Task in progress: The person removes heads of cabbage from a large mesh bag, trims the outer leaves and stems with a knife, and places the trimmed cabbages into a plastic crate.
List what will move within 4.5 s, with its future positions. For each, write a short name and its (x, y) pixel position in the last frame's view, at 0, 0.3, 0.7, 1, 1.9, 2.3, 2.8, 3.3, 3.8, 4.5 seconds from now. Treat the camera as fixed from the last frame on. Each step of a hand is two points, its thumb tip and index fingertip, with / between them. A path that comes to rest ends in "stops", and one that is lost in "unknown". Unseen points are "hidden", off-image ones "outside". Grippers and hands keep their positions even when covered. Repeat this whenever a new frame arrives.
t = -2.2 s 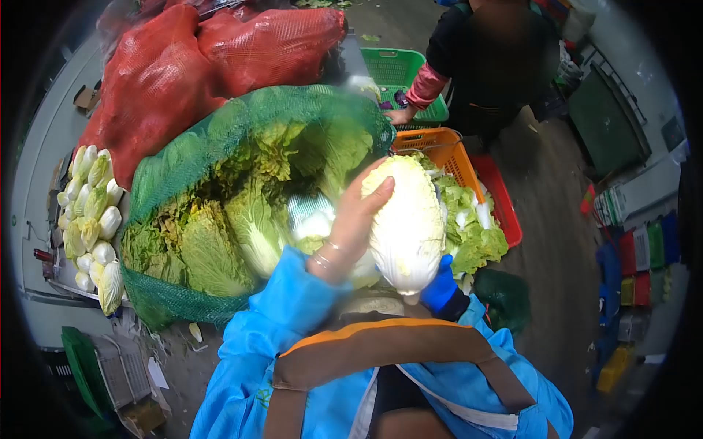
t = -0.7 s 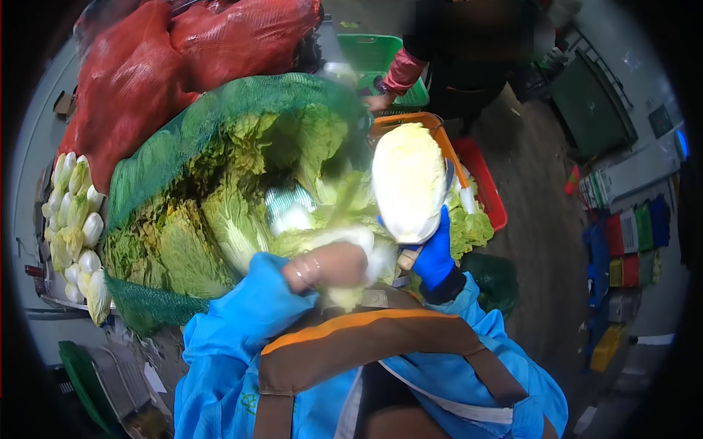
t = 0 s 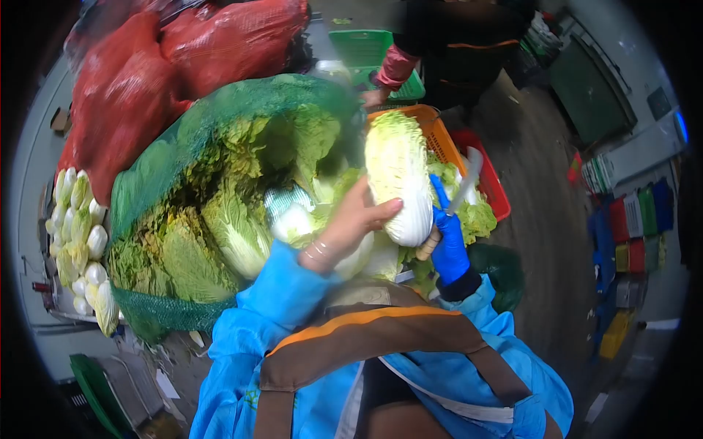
pale trimmed napa cabbage: (399, 180) (409, 203) (477, 254) (476, 296) (502, 185) hidden hidden hidden hidden hidden
curved knife with wooden handle: (454, 204) (449, 228) (493, 284) (462, 336) (510, 264) (487, 292) (487, 246) (324, 215) (381, 217) (385, 208)
large leafy napa cabbage: (321, 151) (321, 151) (321, 151) (321, 151) (321, 151) (321, 151) (321, 151) (321, 151) (326, 162) (330, 163)
pile of loose cabbage leaves: (343, 233) (343, 233) (368, 232) (374, 225) (377, 216) (422, 196) (433, 188) stops
left hand: (407, 206)/(393, 169) (402, 230)/(397, 200) (311, 295)/(319, 230) (328, 290)/(334, 232) (373, 270)/(361, 220) (429, 216)/(437, 186) (344, 229)/(337, 216) (286, 267)/(273, 255) (342, 175)/(322, 179) (317, 162)/(329, 172)
right hand: (429, 215)/(428, 189) (429, 236)/(422, 218) (486, 280)/(472, 273) (481, 320)/(466, 310) (511, 250)/(503, 248) (480, 291)/(472, 286) (467, 255)/(460, 244) (315, 239)/(301, 234) (370, 227)/(362, 226) (378, 206)/(364, 204)

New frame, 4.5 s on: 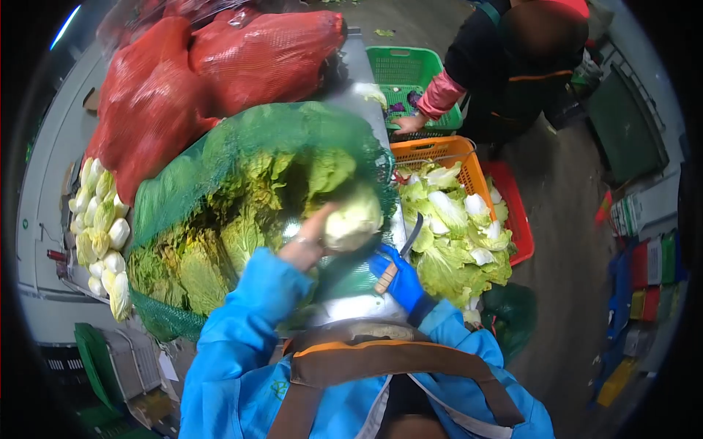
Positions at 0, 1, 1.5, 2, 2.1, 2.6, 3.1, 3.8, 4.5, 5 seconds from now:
curved knife with wooden handle: (402, 254) (395, 241) (415, 232) (439, 278) (435, 286) (414, 243) (444, 211) (419, 271) (411, 260) (406, 256)
large leafy napa cabbage: (349, 212) (348, 234) (381, 260) (375, 279) (374, 291) (366, 294) (373, 278) (378, 267) (375, 265) (370, 276)
left hand: (338, 205)/(350, 214) (329, 227)/(335, 231) (383, 306)/(385, 299) (354, 286)/(341, 236) (350, 303)/(336, 256) (375, 261)/(368, 242) (364, 299)/(355, 254) (365, 287)/(339, 243) (369, 291)/(343, 253) (356, 300)/(334, 259)
right hand: (395, 252)/(382, 246) (385, 242)/(382, 230) (409, 250)/(407, 237) (419, 295)/(426, 278) (411, 307)/(418, 287) (394, 264)/(404, 244) (428, 228)/(446, 223) (416, 278)/(419, 271) (415, 271)/(417, 261) (415, 265)/(417, 259)

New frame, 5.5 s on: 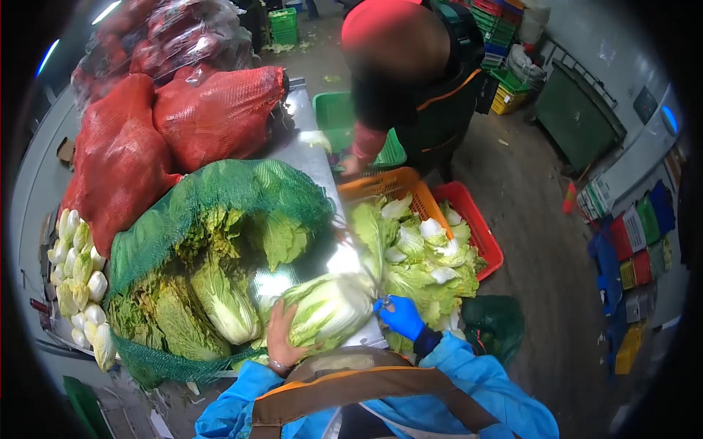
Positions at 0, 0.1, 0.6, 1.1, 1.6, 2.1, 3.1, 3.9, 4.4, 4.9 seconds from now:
curved knife with wooden handle: (381, 302) (385, 296) (367, 299) (399, 272) (347, 267) (316, 276) (376, 256) (347, 334) (430, 253) hidden
large leafy napa cabbage: (325, 312) (326, 311) (320, 312) (340, 304) (308, 306) (286, 294) (328, 306) (322, 293) (285, 314) (342, 268)
left hand: (319, 343)/(294, 307) (320, 343)/(295, 307) (305, 342)/(295, 308) (328, 338)/(304, 295) (335, 296)/(333, 278) (285, 278)/(279, 267) (339, 290)/(337, 275) (316, 266)/(325, 264) (256, 315)/(256, 296) (306, 293)/(271, 252)
right hand: (377, 311)/(378, 309) (377, 306)/(374, 301) (357, 301)/(360, 304) (370, 303)/(371, 283) (346, 293)/(348, 276) (304, 296)/(308, 279) (357, 279)/(364, 265) (335, 334)/(348, 321) (412, 266)/(425, 257) (363, 277)/(340, 272)

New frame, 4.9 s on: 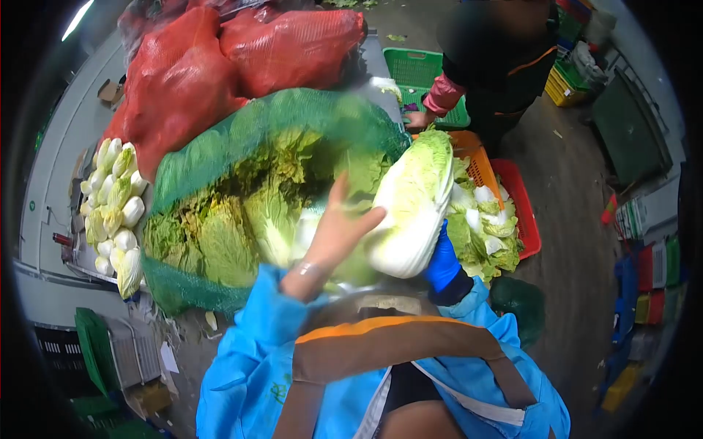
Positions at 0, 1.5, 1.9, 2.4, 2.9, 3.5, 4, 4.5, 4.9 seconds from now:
curved knife with wooden handle: hidden hidden hidden (459, 215) (443, 225) (446, 222) (450, 220) (455, 210) (468, 217)
large leafy napa cabbage: (413, 205) (438, 209) (426, 231) (420, 218) (408, 223) (424, 203) (410, 211) (423, 199) (444, 178)
left hand: (389, 214)/(352, 173) (430, 172)/(419, 148) (406, 165)/(400, 154) (388, 176)/(381, 180) (405, 278)/(410, 273) (402, 182)/(400, 169) (391, 180)/(379, 147) (387, 228)/(387, 231) (363, 269)/(364, 261)
right hand: (434, 217)/(409, 210) (459, 238)/(430, 225) (453, 244)/(424, 231) (452, 253)/(424, 241) (437, 243)/(412, 240) (446, 247)/(424, 235) (435, 256)/(419, 234) (441, 242)/(421, 238) (460, 221)/(441, 208)

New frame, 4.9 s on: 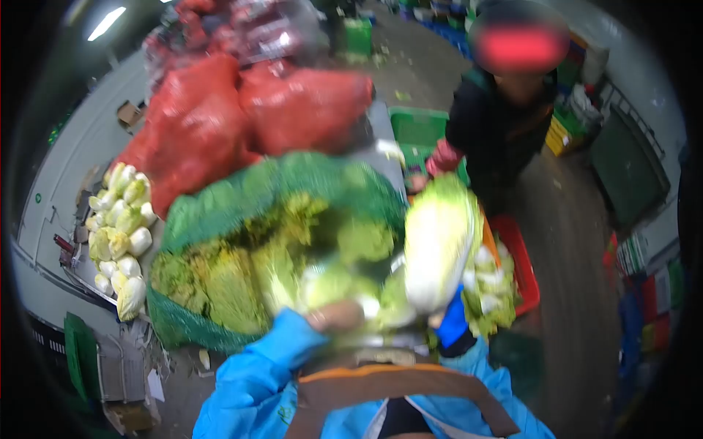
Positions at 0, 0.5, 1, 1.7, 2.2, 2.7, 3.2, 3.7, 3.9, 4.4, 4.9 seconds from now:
curved knife with wooden handle: (461, 280) (430, 330) (452, 281) hidden hidden (425, 302) (424, 303) (423, 242) (433, 258) (467, 281) (449, 298)
large leafy napa cabbage: (440, 244) (418, 258) (428, 252) (407, 290) (393, 294) (402, 290) (400, 291) (383, 198) (403, 240) (455, 246) (416, 262)
left hand: (361, 326)/(363, 319) (410, 254)/(400, 224) (399, 314)/(405, 312) (414, 260)/(396, 229) (391, 263)/(384, 241) (395, 276)/(386, 252) (392, 282)/(384, 255) (326, 225)/(325, 194) (355, 310)/(364, 282) (393, 300)/(385, 248) (409, 252)/(389, 222)
right hand: (454, 283)/(437, 271) (447, 294)/(428, 280) (445, 288)/(423, 282) unknown

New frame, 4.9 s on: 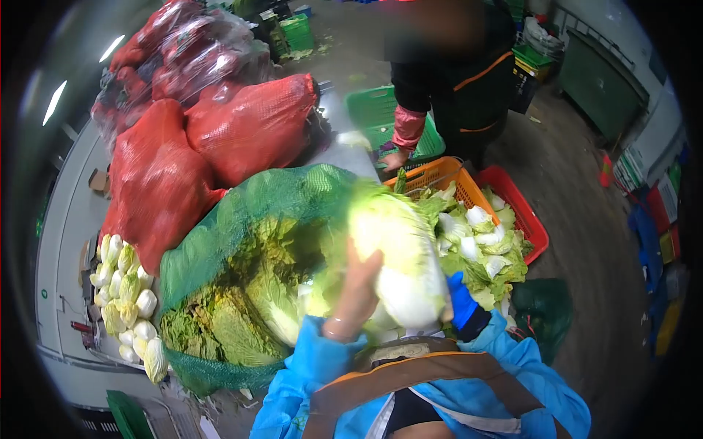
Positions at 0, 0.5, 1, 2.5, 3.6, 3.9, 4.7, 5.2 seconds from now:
curved knife with wooden handle: (445, 283) (445, 292) (436, 280) (446, 319) (571, 228) (549, 233) (402, 270) (426, 269)
large leafy napa cabbage: (398, 258) (396, 262) (383, 275) (405, 246) (368, 322) (375, 321) (367, 329) (358, 324)
left hand: (382, 255)/(357, 226) (344, 244)/(347, 233) (360, 278)/(336, 253) (390, 327)/(393, 313) (373, 316)/(375, 286) (381, 308)/(380, 279) (360, 338)/(365, 289) (374, 335)/(362, 289)
right hand: (452, 275)/(420, 263) (435, 291)/(424, 277) (422, 301)/(414, 288) (440, 293)/(443, 260) (578, 205)/(573, 192) (542, 250)/(536, 218) (385, 304)/(373, 275) (405, 278)/(402, 265)

